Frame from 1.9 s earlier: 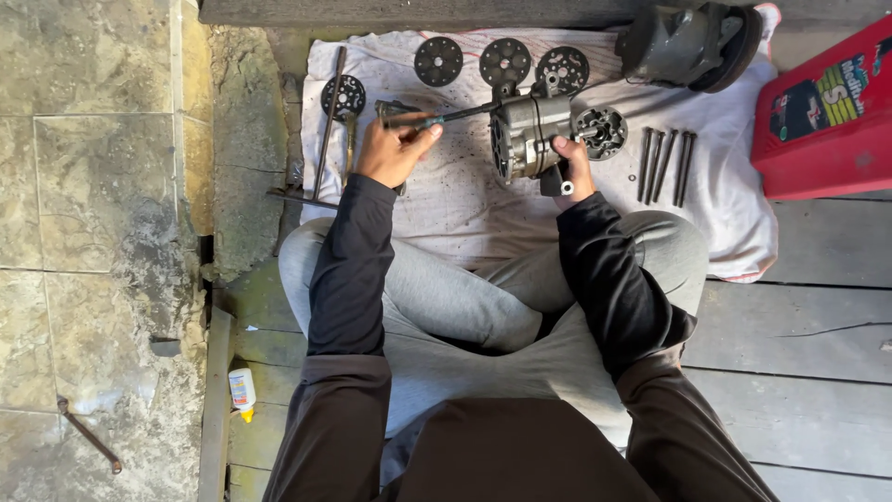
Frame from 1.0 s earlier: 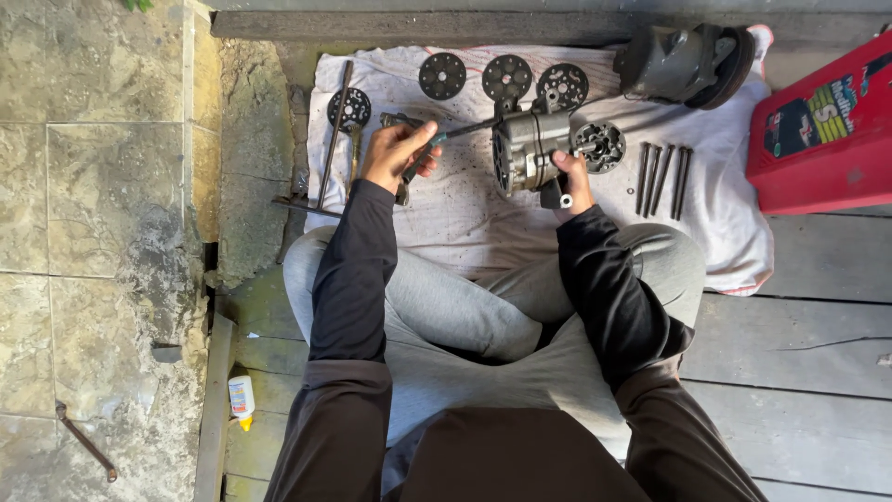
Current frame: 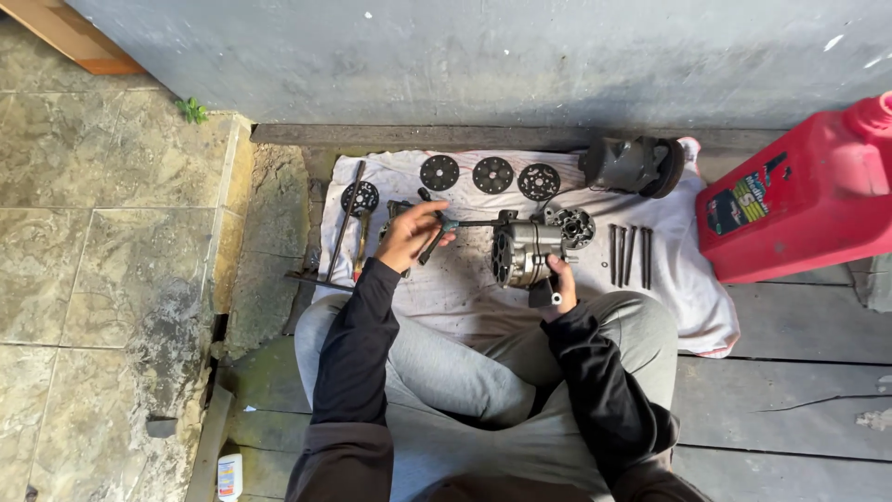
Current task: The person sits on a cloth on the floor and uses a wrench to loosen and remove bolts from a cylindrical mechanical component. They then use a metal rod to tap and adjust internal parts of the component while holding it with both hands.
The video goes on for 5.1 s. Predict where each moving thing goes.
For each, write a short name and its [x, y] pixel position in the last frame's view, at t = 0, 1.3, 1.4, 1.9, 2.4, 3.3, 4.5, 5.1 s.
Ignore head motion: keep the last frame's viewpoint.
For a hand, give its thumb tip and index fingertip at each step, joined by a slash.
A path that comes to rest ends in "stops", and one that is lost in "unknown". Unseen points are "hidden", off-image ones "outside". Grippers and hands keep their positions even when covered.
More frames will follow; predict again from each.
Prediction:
cylindrical metal compressor body: [528, 255] [521, 243] [518, 249] [522, 237] [526, 236] [522, 238] [524, 236] [527, 230]
Y-shaped socket wrench: [446, 223] [443, 216] [440, 222] [446, 220] [447, 213] [443, 221] [444, 219] [419, 207]
left hand: [444, 230]/[445, 204] [453, 214]/[423, 204] [447, 218]/[422, 208] [455, 226]/[448, 220] [438, 221]/[436, 190] [431, 227]/[450, 201] [456, 231]/[453, 203] [414, 200]/[414, 222]
right hand: [553, 256]/[538, 255] [553, 237]/[530, 231] [551, 239]/[528, 234] [553, 237]/[542, 229] [546, 242]/[553, 218] [551, 240]/[545, 225] [549, 239]/[541, 229] [552, 238]/[555, 219]

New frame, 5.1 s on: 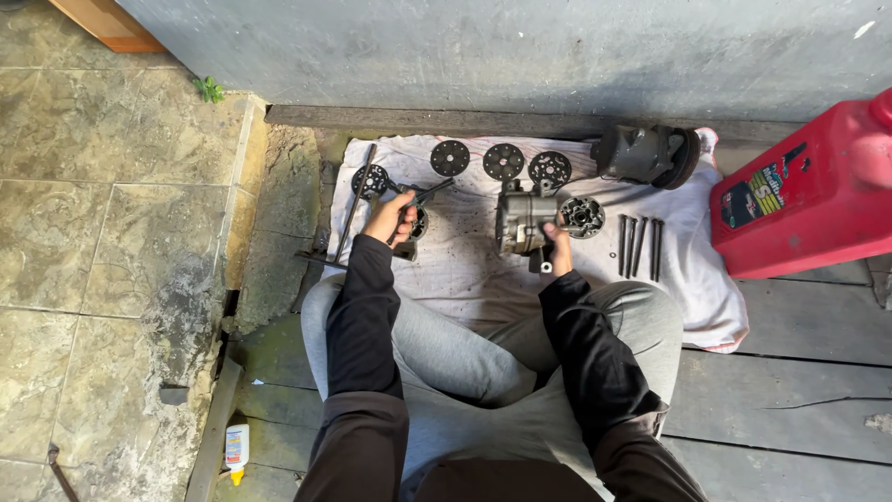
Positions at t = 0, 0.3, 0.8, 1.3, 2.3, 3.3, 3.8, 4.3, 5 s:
Y-shaped socket wrench: [417, 197] [435, 216] [437, 195] [441, 193] [440, 204] [439, 202] [444, 203] [437, 206] [436, 206]
left hand: [411, 190]/[412, 212] [439, 210]/[445, 229] [439, 192]/[440, 210] [444, 190]/[444, 208] [444, 206]/[445, 202] [446, 207]/[443, 212] [443, 212]/[447, 197] [437, 203]/[419, 190] [442, 202]/[441, 212]

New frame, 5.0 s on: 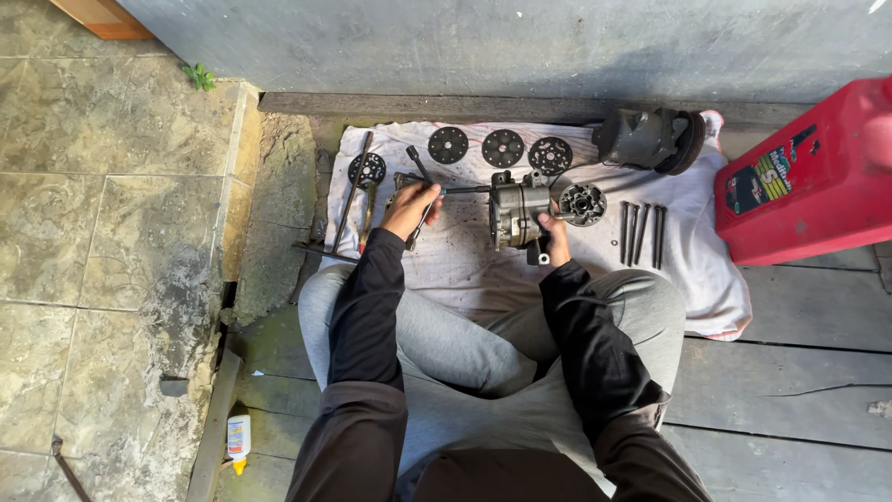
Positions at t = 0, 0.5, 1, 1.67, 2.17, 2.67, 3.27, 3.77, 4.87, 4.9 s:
cylindrical metal compressor body: [520, 215] [525, 212] [534, 207] [539, 208] [534, 204] [515, 227] [498, 224] [496, 232] [508, 228] [508, 228]
Y-shaped socket wrench: [435, 191] [424, 189] [416, 187] [437, 239] [457, 254] stops
long dark bolt: hidden [487, 183] [475, 170] [483, 209] [489, 209] hidden hidden hidden hidden hidden
left hand: [441, 187]/[440, 197] [425, 182]/[424, 196] [408, 181]/[410, 193] [442, 248]/[438, 248] [465, 253]/[458, 263] [506, 239]/[478, 186] [495, 222]/[477, 194] [496, 229]/[474, 208] [517, 249]/[494, 195] [516, 249]/[493, 195]
right hand: [549, 209]/[547, 197] [555, 215]/[554, 201] [558, 209]/[546, 202] [568, 207]/[552, 203] [572, 201]/[546, 201] [546, 211]/[519, 221] [532, 214]/[507, 226] [529, 215]/[500, 223] [540, 231]/[519, 223] [539, 231]/[521, 223]

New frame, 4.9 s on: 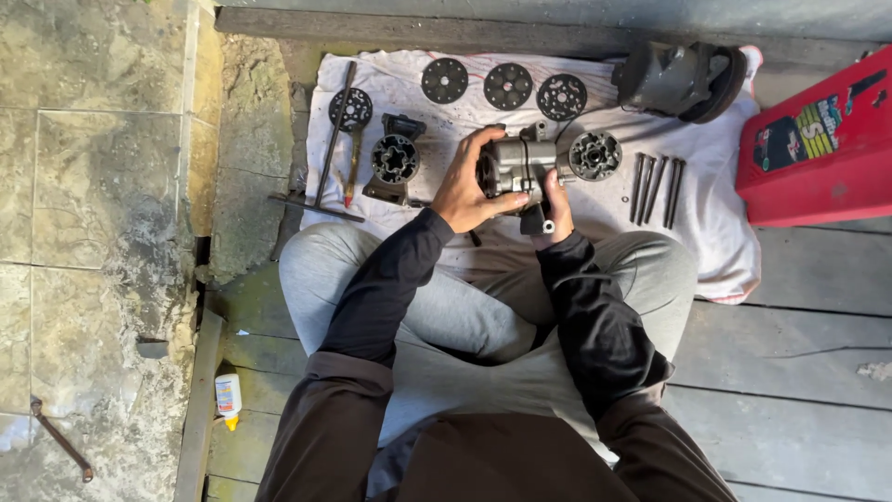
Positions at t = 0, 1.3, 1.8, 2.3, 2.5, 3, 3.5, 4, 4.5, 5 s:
left hand: [528, 199]/[502, 130] [515, 200]/[494, 131] [517, 207]/[500, 136] [520, 212]/[513, 147] [521, 215]/[521, 154] [518, 216]/[526, 162] [512, 225]/[531, 172] [514, 221]/[519, 156] [514, 211]/[509, 149] [516, 210]/[527, 159]
right hand: [553, 171]/[531, 158] [553, 177]/[537, 158] [543, 185]/[520, 174] [532, 177]/[549, 178] [534, 182]/[550, 166] [543, 178]/[539, 166] [534, 179]/[531, 198] [554, 178]/[542, 200] [520, 198]/[536, 162] [499, 212]/[542, 165]

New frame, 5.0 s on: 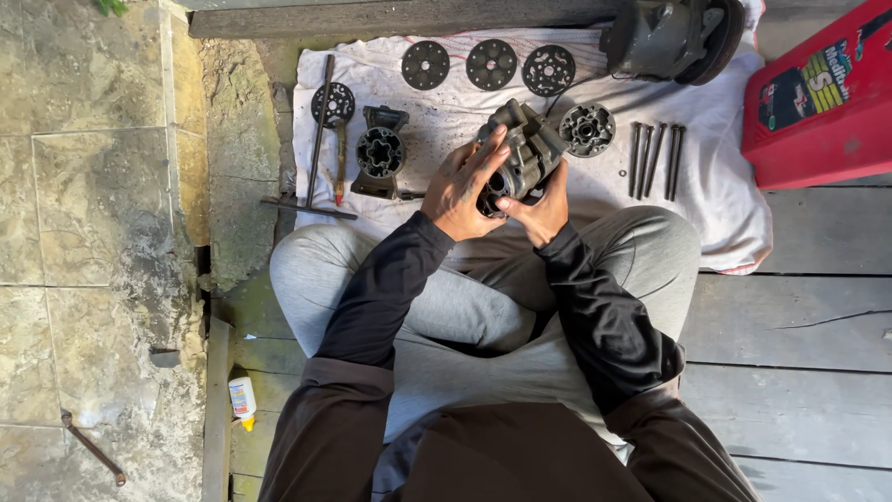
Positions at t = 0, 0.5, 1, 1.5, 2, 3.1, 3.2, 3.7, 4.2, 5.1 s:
cylindrical metal compressor body: [519, 153] [511, 160] [495, 160] [494, 162] [496, 161] [486, 163] [492, 162] [502, 164] [508, 168] [500, 167]
left hand: [510, 198]/[514, 146] [512, 224]/[485, 121] [494, 212]/[480, 140] [493, 215]/[480, 143] [492, 215]/[477, 143] [486, 208]/[469, 135] [491, 208]/[472, 135] [494, 218]/[486, 143] [498, 196]/[476, 140] [474, 168]/[480, 155]
right hand: [492, 201]/[536, 149] [513, 178]/[535, 157] [539, 166]/[531, 168] [530, 166]/[524, 160] [522, 156]/[537, 149] [522, 178]/[517, 158] [517, 182]/[516, 156] [496, 199]/[523, 161] [502, 188]/[530, 163] [499, 191]/[528, 159]

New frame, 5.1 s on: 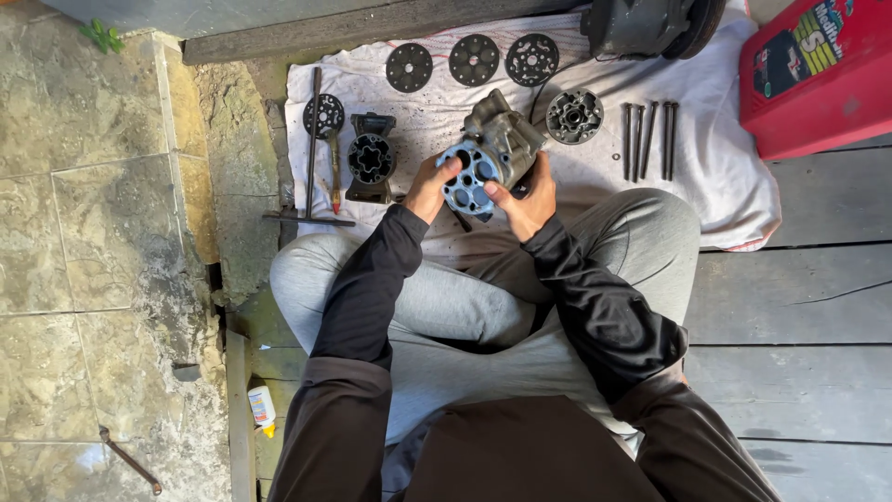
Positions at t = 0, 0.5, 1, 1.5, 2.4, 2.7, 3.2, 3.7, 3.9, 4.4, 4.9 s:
cylindrical metal compressor body: [489, 156] [464, 144] [470, 144] [490, 149] [468, 147] [480, 147] [487, 154] [496, 149] [503, 152] [508, 153] [530, 148]
left hand: [462, 160]/[469, 146] [414, 130]/[451, 128] [431, 130]/[454, 129] [479, 163]/[467, 125] [424, 130]/[456, 122] [437, 130]/[473, 137] [455, 133]/[480, 152] [436, 130]/[463, 160] [447, 136]/[452, 122] [457, 142]/[457, 122] [460, 186]/[442, 176]
right hand: [488, 181]/[517, 145] [464, 203]/[507, 135] [494, 170]/[509, 141] [500, 170]/[512, 136] [499, 176]/[500, 143] [509, 150]/[503, 138] [518, 120]/[493, 138] [538, 117]/[502, 132] [545, 126]/[520, 129] [536, 132]/[513, 127] [568, 116]/[534, 110]

